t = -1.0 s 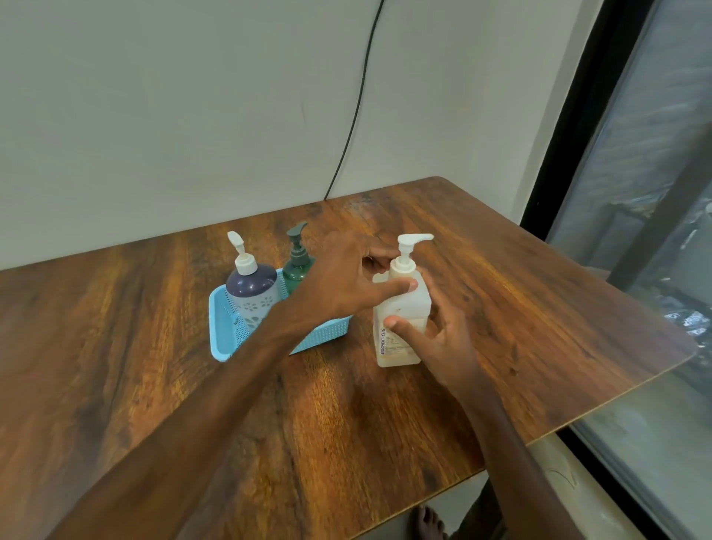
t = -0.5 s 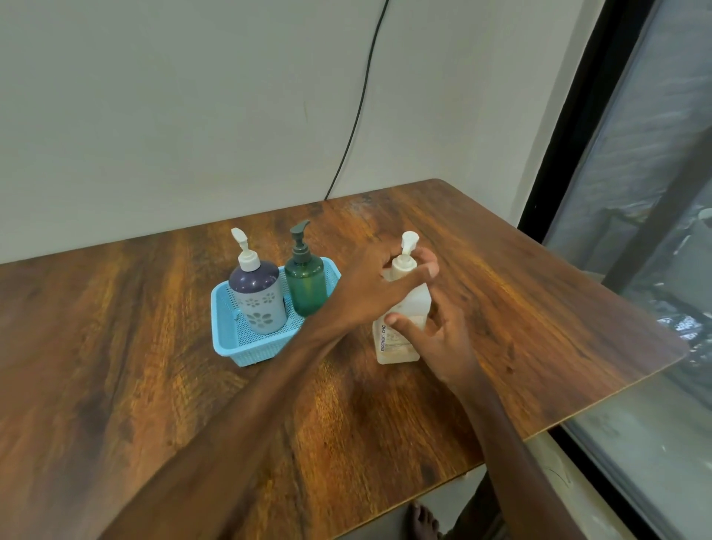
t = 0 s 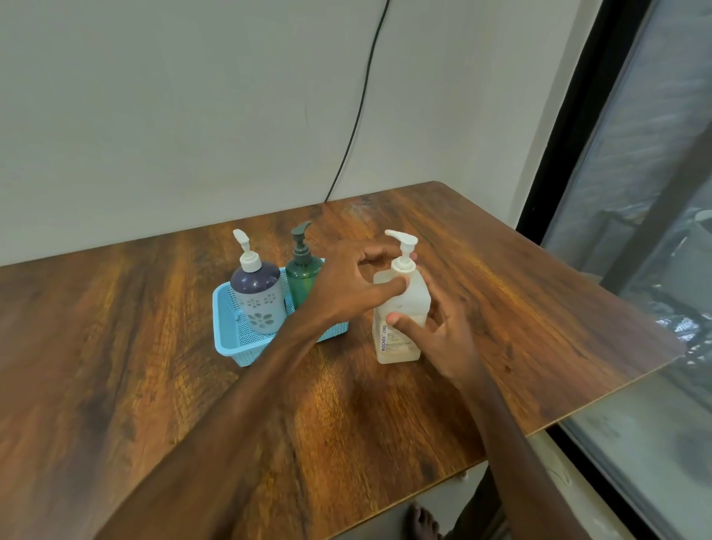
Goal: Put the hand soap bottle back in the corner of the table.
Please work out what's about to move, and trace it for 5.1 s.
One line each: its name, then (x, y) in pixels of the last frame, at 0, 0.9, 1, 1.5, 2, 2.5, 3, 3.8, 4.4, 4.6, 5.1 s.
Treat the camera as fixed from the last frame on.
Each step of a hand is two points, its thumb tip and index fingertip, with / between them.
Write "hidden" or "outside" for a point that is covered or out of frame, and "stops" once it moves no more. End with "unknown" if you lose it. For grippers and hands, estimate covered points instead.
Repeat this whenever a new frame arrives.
white hand soap pump bottle: (402, 310) (401, 311) (401, 310) (401, 310) (403, 312) (427, 293) (443, 293) stops
light blue plastic basket: (279, 320) (279, 320) (279, 320) (279, 320) (279, 320) (279, 320) (279, 320) (287, 317) (291, 276) (290, 264) (288, 261)
purple floral pump bottle: (258, 294) (258, 294) (258, 294) (258, 294) (258, 294) (258, 294) (258, 294) (263, 293) (269, 254) (268, 242) (269, 239)
green pump bottle: (304, 278) (304, 278) (304, 278) (304, 278) (304, 278) (304, 278) (304, 278) (307, 282) (307, 246) (306, 234) (306, 233)
left hand: (404, 279)/(411, 248) (423, 283)/(399, 252) (418, 275)/(402, 252) (417, 270)/(410, 251) (415, 277)/(409, 254) (367, 281)/(361, 259) (339, 310)/(336, 290) (262, 353)/(249, 337) (269, 307)/(256, 295) (270, 291)/(256, 280) (286, 301)/(253, 260)
right hand: (392, 313)/(412, 266) (393, 315)/(408, 274) (394, 314)/(409, 274) (393, 316)/(406, 276) (393, 325)/(413, 279) (403, 323)/(438, 289) (424, 332)/(479, 299) (317, 335)/(324, 323) (314, 290)/(326, 284) (315, 276)/(324, 266) (325, 286)/(341, 251)

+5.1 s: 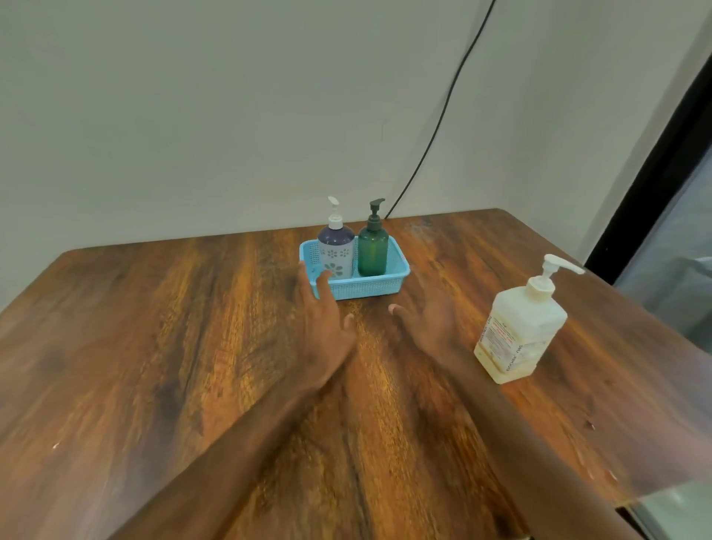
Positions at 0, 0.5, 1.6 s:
white hand soap pump bottle: (522, 330) (522, 330) (514, 215)
left hand: (351, 315)/(325, 270) (481, 356)/(469, 315) (487, 291)/(466, 266)
right hand: (393, 304)/(411, 270) (524, 373)/(555, 386) (497, 236)/(519, 224)

